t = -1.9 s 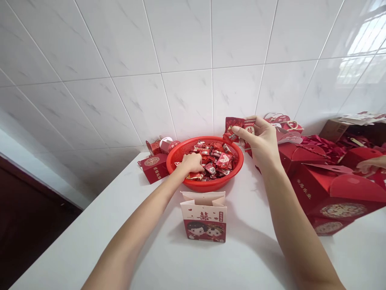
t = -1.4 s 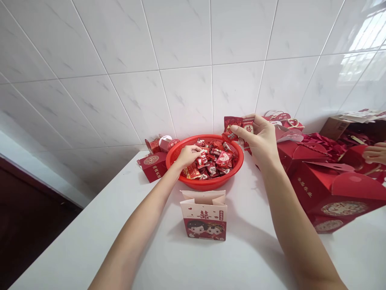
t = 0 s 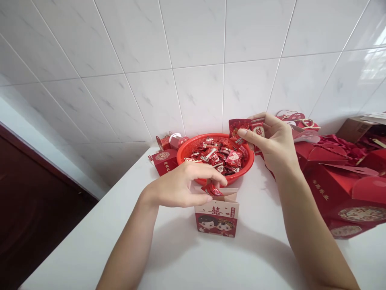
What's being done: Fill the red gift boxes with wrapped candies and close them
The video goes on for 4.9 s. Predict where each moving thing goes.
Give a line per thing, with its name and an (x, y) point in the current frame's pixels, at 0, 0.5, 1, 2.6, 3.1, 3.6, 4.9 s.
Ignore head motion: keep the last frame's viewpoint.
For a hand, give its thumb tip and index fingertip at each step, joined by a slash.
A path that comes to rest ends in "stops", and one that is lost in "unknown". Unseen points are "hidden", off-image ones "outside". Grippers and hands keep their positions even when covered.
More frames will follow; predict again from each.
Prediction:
gift box with cartoon couple: (217, 215) (218, 202) (220, 202) hidden (220, 203) (220, 203) (218, 201)
bunch of red candy packets: (246, 131) (243, 133) (224, 155) (218, 178) (220, 180) (217, 179) hidden
left hand: (212, 197)/(226, 193) (210, 178)/(216, 184) (211, 186)/(213, 174) unknown
right hand: (235, 130)/(245, 128) (233, 135)/(242, 131) (214, 163)/(218, 161) (216, 158)/(212, 163) (218, 167)/(213, 172) (218, 158)/(213, 164) (228, 187)/(223, 169)

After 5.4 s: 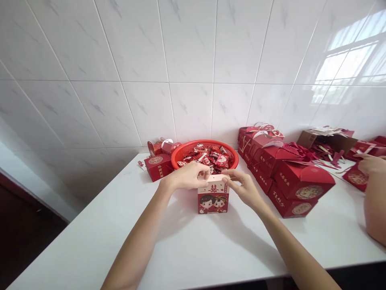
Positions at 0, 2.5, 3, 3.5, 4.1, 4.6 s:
red gift box with cord handles: (159, 167) (159, 167) (160, 168) (152, 161) (219, 180) (224, 198)
left hand: (207, 184)/(204, 183) (211, 176)/(212, 173) (170, 166)/(167, 148) (158, 156)/(144, 140) (211, 199)/(224, 163) (224, 202)/(211, 187)
right hand: (222, 178)/(221, 176) (312, 167)/(315, 173) (277, 175)/(276, 170) (226, 181)/(222, 177) (235, 178)/(237, 167) (238, 182)/(242, 182)

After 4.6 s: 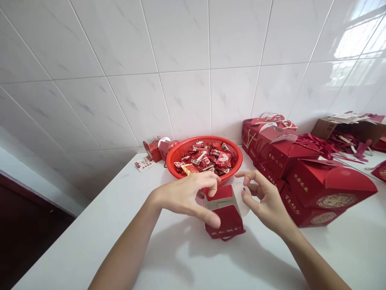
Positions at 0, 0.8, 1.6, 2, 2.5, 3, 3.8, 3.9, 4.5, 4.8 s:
red gift box with cord handles: (224, 213) (219, 221) (213, 217) stops
bunch of red and white candy packets: hidden hidden hidden (209, 164) (208, 155) (214, 151) (217, 149) (217, 150) (219, 148) (219, 148)
left hand: (223, 222)/(208, 199) (201, 221)/(214, 201) (199, 178)/(194, 181) (205, 161)/(200, 164) (205, 149)/(202, 154) (204, 154)/(206, 158) (208, 181)/(211, 177) (207, 180)/(209, 178) (206, 181)/(212, 177) (204, 181)/(208, 180)
right hand: (242, 191)/(246, 191) (235, 242)/(222, 187) (233, 215)/(224, 181) (234, 177)/(230, 175) (205, 161)/(206, 156) (208, 156)/(207, 152) (211, 150)/(210, 149) (211, 150)/(211, 149) (213, 147)/(213, 147) (213, 147)/(213, 147)

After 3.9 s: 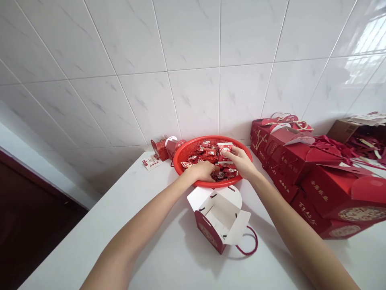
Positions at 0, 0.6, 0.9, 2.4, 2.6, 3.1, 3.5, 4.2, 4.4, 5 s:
bunch of red and white candy packets: (225, 151) (228, 149) (228, 149) (228, 150) (232, 150) (236, 149) (235, 149) (234, 149) (233, 149) (231, 151)
left hand: (214, 182)/(216, 179) (213, 182)/(219, 179) (211, 182)/(215, 182) (203, 154)/(206, 145) (213, 170)/(218, 171) (213, 168)/(213, 169) (211, 168)/(210, 173) (216, 164)/(217, 164) (215, 175)/(216, 174) (210, 155)/(214, 147)
right hand: (220, 151)/(219, 150) (221, 148)/(222, 148) (222, 148)/(222, 148) (223, 149)/(224, 147) (227, 146)/(229, 145) (231, 145)/(232, 145) (230, 146)/(231, 145) (230, 146)/(229, 145) (229, 147)/(229, 146) (226, 147)/(226, 146)

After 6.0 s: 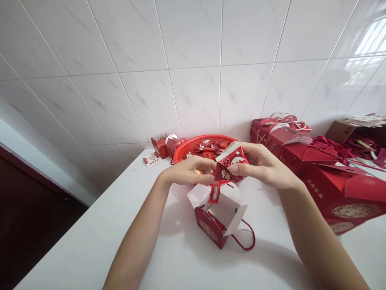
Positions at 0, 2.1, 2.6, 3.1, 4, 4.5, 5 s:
red gift box with cord handles: (218, 216) (218, 224) (212, 226) (213, 227) (210, 229) (234, 220) (247, 217)
right hand: (228, 169)/(225, 167) (230, 214)/(237, 201) (229, 228)/(225, 219) (240, 221)/(242, 222) (236, 217)/(230, 209) (234, 209)/(231, 207) (242, 215)/(237, 215)

